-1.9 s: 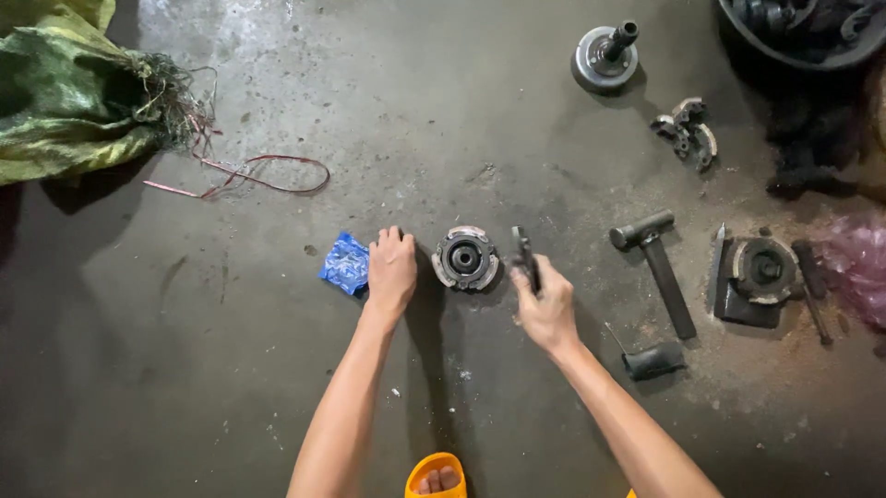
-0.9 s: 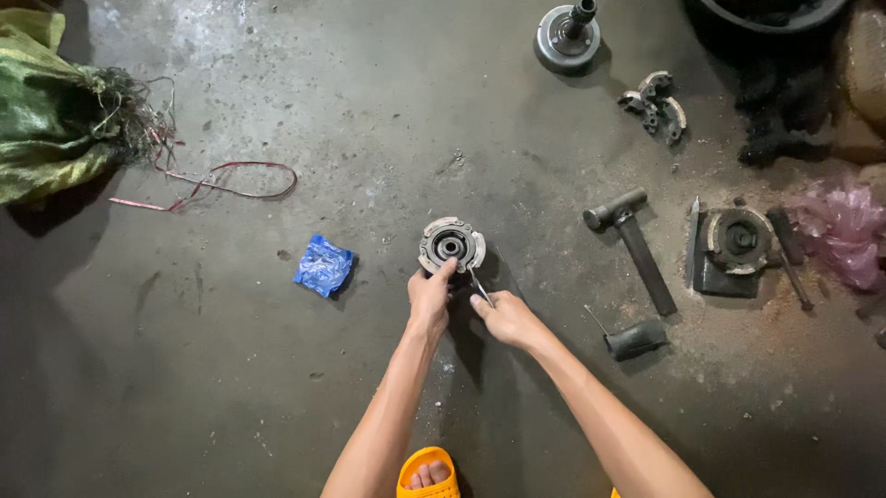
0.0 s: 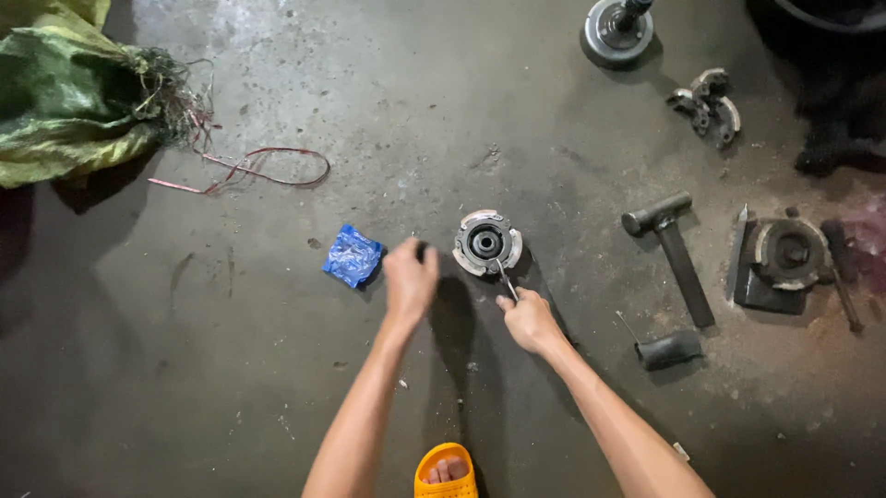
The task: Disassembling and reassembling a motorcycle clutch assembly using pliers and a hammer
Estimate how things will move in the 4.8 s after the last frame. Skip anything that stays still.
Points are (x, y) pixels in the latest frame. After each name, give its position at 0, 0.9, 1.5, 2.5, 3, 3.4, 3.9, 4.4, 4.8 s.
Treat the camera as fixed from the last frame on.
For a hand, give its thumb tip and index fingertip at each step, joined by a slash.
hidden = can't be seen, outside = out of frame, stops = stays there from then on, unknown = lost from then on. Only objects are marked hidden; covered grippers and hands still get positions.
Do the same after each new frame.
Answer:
metal pliers: (508, 284) (507, 286) (506, 290) (509, 290) (510, 287) (528, 290) (536, 297) (533, 294) (528, 295)
left hand: (433, 252)/(431, 254) (467, 256)/(465, 250) (491, 268)/(485, 264) (494, 267)/(487, 267) (491, 280)/(492, 264) (488, 275)/(489, 266) (481, 283)/(491, 275) stops
right hand: (501, 301)/(509, 301) (498, 305)/(503, 307) (495, 309)/(500, 309) (499, 310)/(507, 305) (502, 304)/(505, 312) (521, 304)/(527, 307) (531, 282)/(544, 301) (523, 281)/(541, 285) (515, 279)/(536, 282)

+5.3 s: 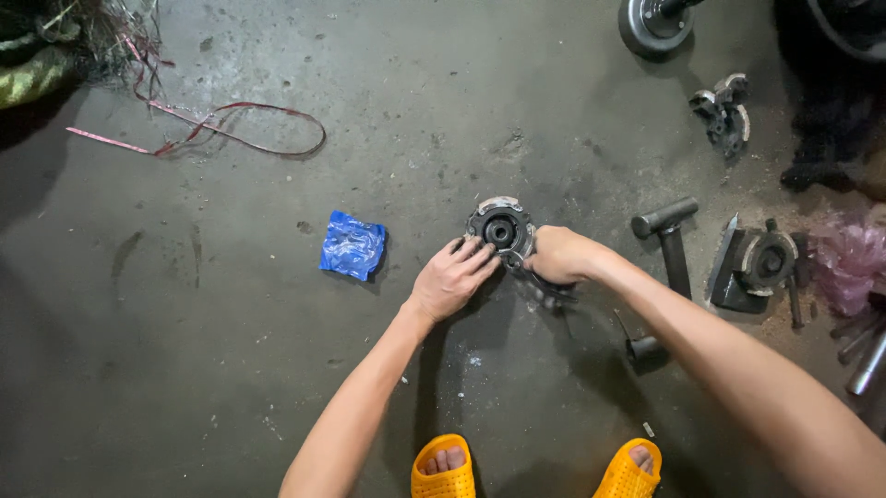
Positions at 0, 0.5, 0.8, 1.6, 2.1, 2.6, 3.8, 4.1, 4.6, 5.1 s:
round clutch shoe assembly: (500, 231) (500, 230) (499, 231) (504, 231) (505, 229) (503, 204) stops
metal pliers: (530, 274) (525, 268) (524, 270) (530, 272) (515, 255) (560, 253) (491, 207) (498, 210) (494, 211) (591, 225)
left hand: (488, 266)/(495, 257) (488, 266)/(497, 257) (489, 267)/(496, 258) (489, 266)/(497, 259) (492, 259)/(499, 256) (490, 179)/(498, 157) (482, 184)/(481, 178) (488, 202)/(490, 199) (487, 207)/(490, 205) (457, 207)/(438, 170)
right hand: (525, 264)/(539, 264) (528, 260)/(543, 259) (527, 262)/(542, 262) (534, 268)/(548, 270) (523, 270)/(524, 274) (540, 250)/(530, 252) (495, 220)/(491, 248) (500, 227)/(497, 253) (499, 225)/(493, 255) (570, 233)/(564, 242)

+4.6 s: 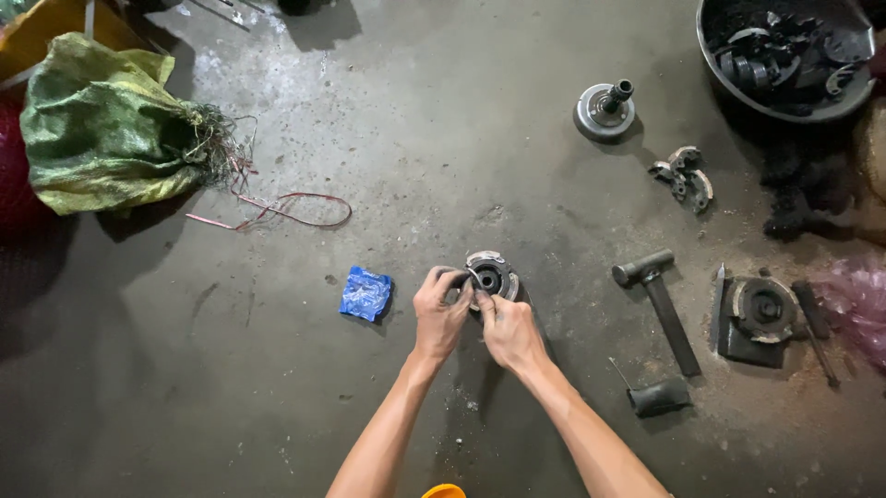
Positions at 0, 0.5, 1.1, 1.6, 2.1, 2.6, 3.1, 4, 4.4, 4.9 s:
metal pliers: (479, 285) (581, 298) (540, 323) (521, 323) (518, 314) (521, 313) (520, 318) stops
left hand: (468, 280)/(469, 277) (465, 292)/(446, 263) (480, 295)/(445, 281) (492, 274)/(469, 282) (494, 281)/(482, 289) (458, 292)/(457, 290) (445, 286)/(437, 283) (500, 289)/(495, 291) (502, 295)/(493, 290) (504, 302)/(501, 293)
right hand: (482, 294)/(484, 323) (561, 306)/(561, 316) (532, 329)/(527, 348) (519, 335)/(519, 350) (514, 328)/(517, 335) (512, 325)/(517, 338) (512, 326)/(517, 341) (513, 332)/(514, 340) stops

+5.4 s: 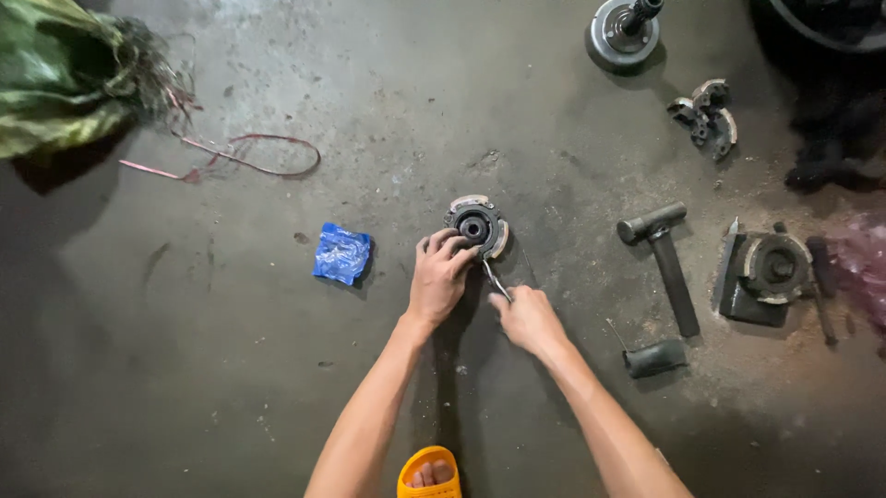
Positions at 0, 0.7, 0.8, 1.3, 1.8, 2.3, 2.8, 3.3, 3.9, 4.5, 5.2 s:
metal pliers: (497, 282) (521, 284) (522, 285) (525, 284) (522, 280) (515, 281) (517, 287) (515, 251) (555, 253) (519, 240) (479, 228)
left hand: (473, 261)/(479, 252) (468, 267)/(479, 261) (468, 267)/(478, 262) (468, 270)/(480, 261) (469, 273)/(481, 264) (468, 274)/(481, 264) (472, 269)/(481, 263) (474, 268)/(482, 258) (495, 140)/(495, 138) (479, 172)/(477, 167) (467, 219)/(465, 214)
right hand: (492, 300)/(498, 309) (518, 268)/(531, 280) (518, 270)/(533, 280) (524, 270)/(536, 279) (516, 273)/(534, 275) (508, 271)/(529, 267) (514, 275)/(530, 287) (510, 270)/(515, 276) (536, 257)/(527, 262) (513, 243)/(510, 262) (483, 237)/(484, 270)

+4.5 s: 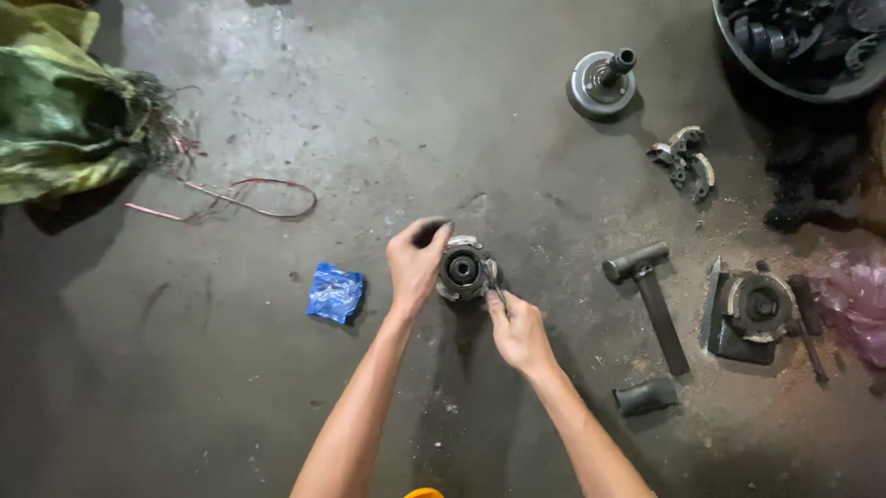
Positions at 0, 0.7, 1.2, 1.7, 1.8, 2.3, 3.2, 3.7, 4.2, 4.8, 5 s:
metal pliers: (497, 293) (451, 287) (474, 292) (549, 315) (554, 315) (514, 320) (503, 304) (503, 303) (501, 305) stops
thin metal rod tool: hidden hidden hidden hidden (562, 301) (560, 321) stops
left hand: (452, 229)/(450, 224) (438, 279)/(436, 275) (416, 283)/(416, 277) (494, 296)/(461, 234) (477, 306)/(478, 238) (475, 295)/(466, 235) (478, 296)/(461, 235) (405, 275)/(401, 270) (440, 287)/(427, 282) (478, 282)/(479, 278) (476, 278)/(474, 277)
right hand: (491, 297)/(490, 316) (455, 297)/(460, 329) (477, 301)/(475, 327) (541, 331)/(541, 326) (548, 325)/(548, 321) (509, 334)/(516, 341) (500, 319)/(506, 333) (499, 317)/(503, 332) (499, 318)/(501, 333) stops

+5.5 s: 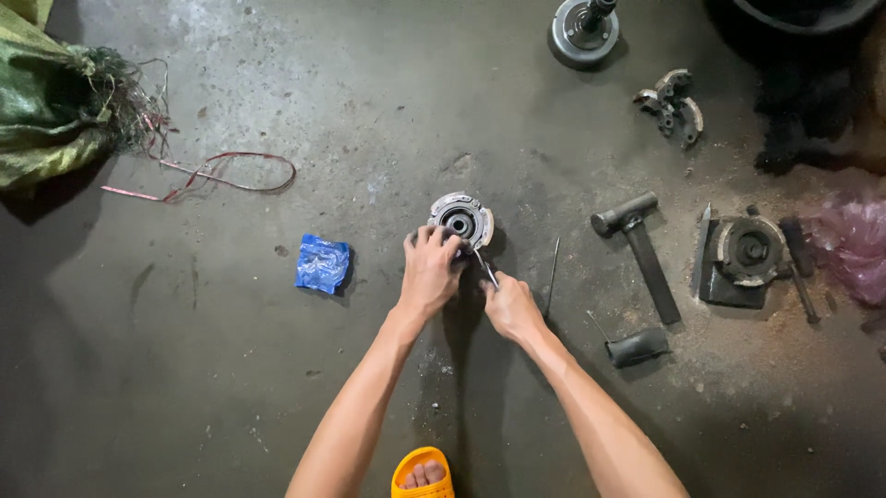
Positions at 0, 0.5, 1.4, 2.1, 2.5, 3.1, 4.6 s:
round clutch shoe assembly: (460, 224) (467, 227) (461, 228) (461, 229) (463, 227) (472, 230) (568, 158)
metal pliers: (489, 273) (496, 278) (503, 269) (497, 268) (498, 273) (486, 260) (698, 257)
left hand: (466, 264)/(462, 249) (457, 260)/(463, 249) (448, 262)/(458, 255) (450, 260)/(458, 255) (451, 262)/(458, 251) (463, 273)/(445, 236) (566, 211)/(568, 176)
right hand: (491, 285)/(491, 295) (490, 287)/(498, 288) (494, 255)/(512, 256) (479, 250)/(505, 258) (496, 263)/(513, 273) (495, 281)/(502, 274) (707, 307)/(718, 286)

